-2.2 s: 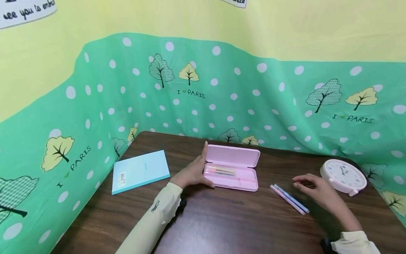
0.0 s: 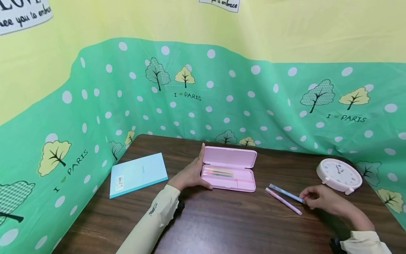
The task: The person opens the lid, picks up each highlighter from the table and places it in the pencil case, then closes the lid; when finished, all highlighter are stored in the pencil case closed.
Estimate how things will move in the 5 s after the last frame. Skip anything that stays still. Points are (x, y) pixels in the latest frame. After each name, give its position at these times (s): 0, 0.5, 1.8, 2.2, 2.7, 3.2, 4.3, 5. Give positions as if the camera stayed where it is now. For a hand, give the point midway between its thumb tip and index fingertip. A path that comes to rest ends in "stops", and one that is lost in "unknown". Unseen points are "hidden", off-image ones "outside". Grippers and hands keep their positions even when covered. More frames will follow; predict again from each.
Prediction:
blue highlighter: (287, 193) (275, 179) (224, 172) (220, 172) stops
right hand: (311, 203) (296, 187) (245, 175) (239, 175) (237, 175) (236, 176) (263, 181) (302, 194)

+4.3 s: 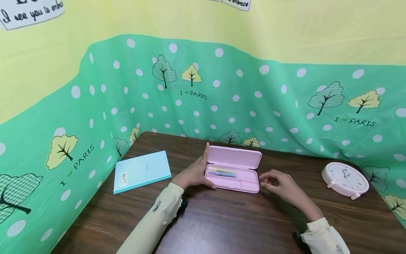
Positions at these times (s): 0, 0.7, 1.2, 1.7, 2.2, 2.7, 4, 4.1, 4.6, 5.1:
pinkish-purple highlighter: (292, 201) (292, 201) (290, 199) (290, 199) (290, 197) (275, 183) (228, 170) (226, 170) (223, 170) (223, 171)
right hand: (267, 182) (307, 197) (313, 206) (312, 207) (314, 206) (295, 191) (248, 173) (245, 173) (242, 173) (241, 174)

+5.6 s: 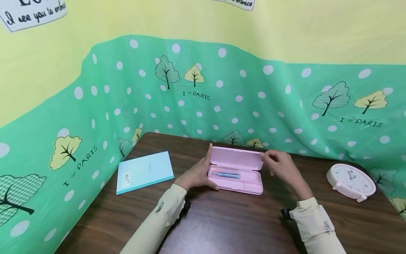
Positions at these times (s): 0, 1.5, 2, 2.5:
left hand: (222, 165) (222, 168) (223, 172) (221, 177)
right hand: (267, 159) (269, 168) (267, 179) (264, 183)

